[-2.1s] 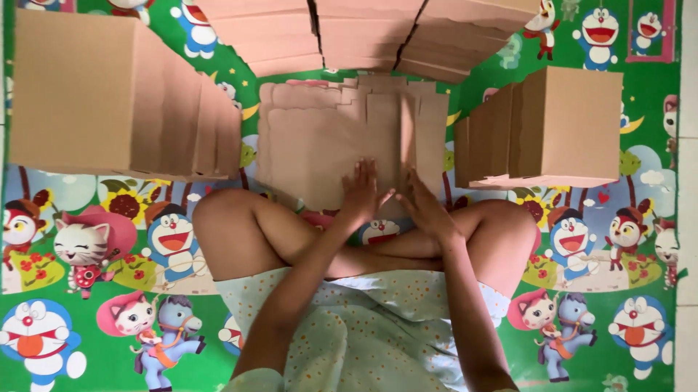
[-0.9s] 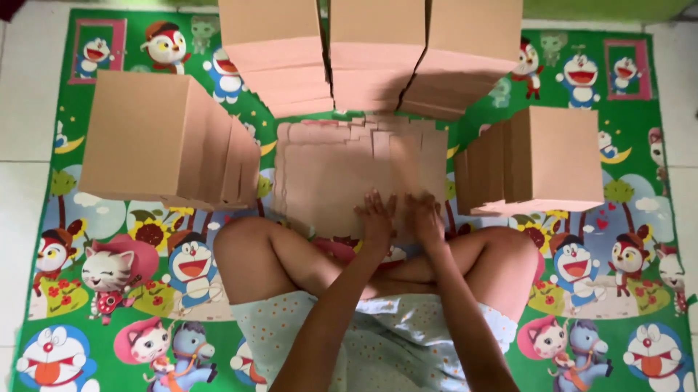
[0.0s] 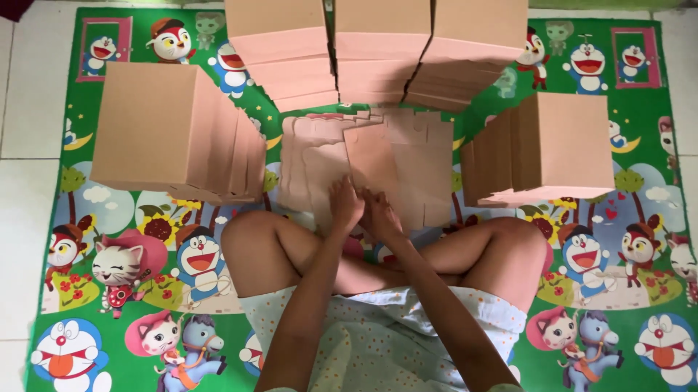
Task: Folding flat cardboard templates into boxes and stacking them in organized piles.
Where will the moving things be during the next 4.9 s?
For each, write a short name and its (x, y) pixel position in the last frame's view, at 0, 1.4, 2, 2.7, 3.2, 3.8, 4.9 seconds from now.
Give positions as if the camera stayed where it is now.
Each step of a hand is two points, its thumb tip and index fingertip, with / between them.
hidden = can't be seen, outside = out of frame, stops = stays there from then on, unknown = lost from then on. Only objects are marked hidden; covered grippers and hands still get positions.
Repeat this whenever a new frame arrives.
left hand: (358, 191)/(355, 180) (354, 205)/(349, 166) (360, 217)/(341, 165) (342, 181)/(343, 159) (344, 186)/(344, 162) (343, 193)/(344, 161) (342, 193)/(343, 160)
right hand: (362, 217)/(365, 189) (397, 219)/(382, 198) (384, 175)/(369, 155) (377, 231)/(361, 215) (382, 221)/(362, 205) (363, 161)/(345, 147) (349, 152)/(341, 133)

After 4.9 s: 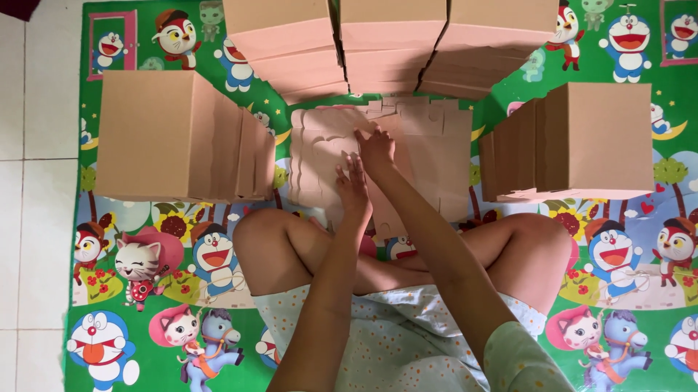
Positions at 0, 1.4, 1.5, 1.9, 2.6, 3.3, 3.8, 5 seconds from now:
flat brown cardboard box template: (364, 174) (365, 175) (364, 175) (364, 176) (363, 177) (387, 176) (396, 166) (397, 171)
left hand: (357, 193)/(358, 158) (357, 190)/(358, 160) (358, 190)/(358, 160) (360, 190)/(357, 161) (360, 193)/(357, 161) (347, 207)/(318, 176) (356, 188)/(341, 163) (333, 219)/(341, 173)
right hand: (365, 151)/(356, 130) (362, 158)/(355, 131) (361, 158)/(355, 130) (363, 160)/(355, 135) (371, 206)/(374, 171) (446, 202)/(440, 177) (440, 179)/(420, 165) (445, 208)/(422, 163)

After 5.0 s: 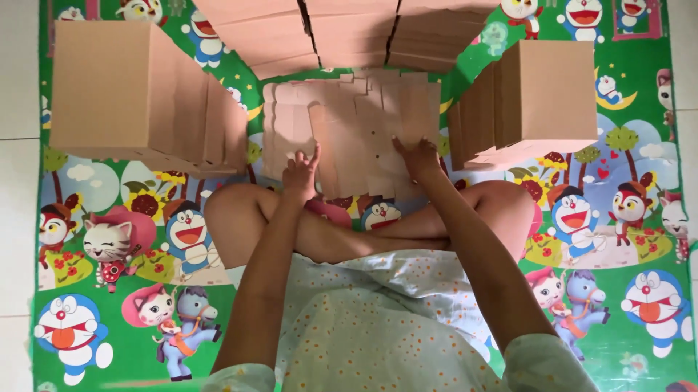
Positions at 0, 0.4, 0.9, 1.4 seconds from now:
flat brown cardboard box template: (371, 142) (372, 143) (372, 143) (385, 140)
left hand: (311, 191)/(316, 144) (325, 190)/(315, 151) (336, 177)/(321, 166) (406, 157)/(389, 129)
right hand: (418, 177)/(394, 134) (419, 176)/(396, 137) (422, 176)/(388, 139) (412, 159)/(409, 126)

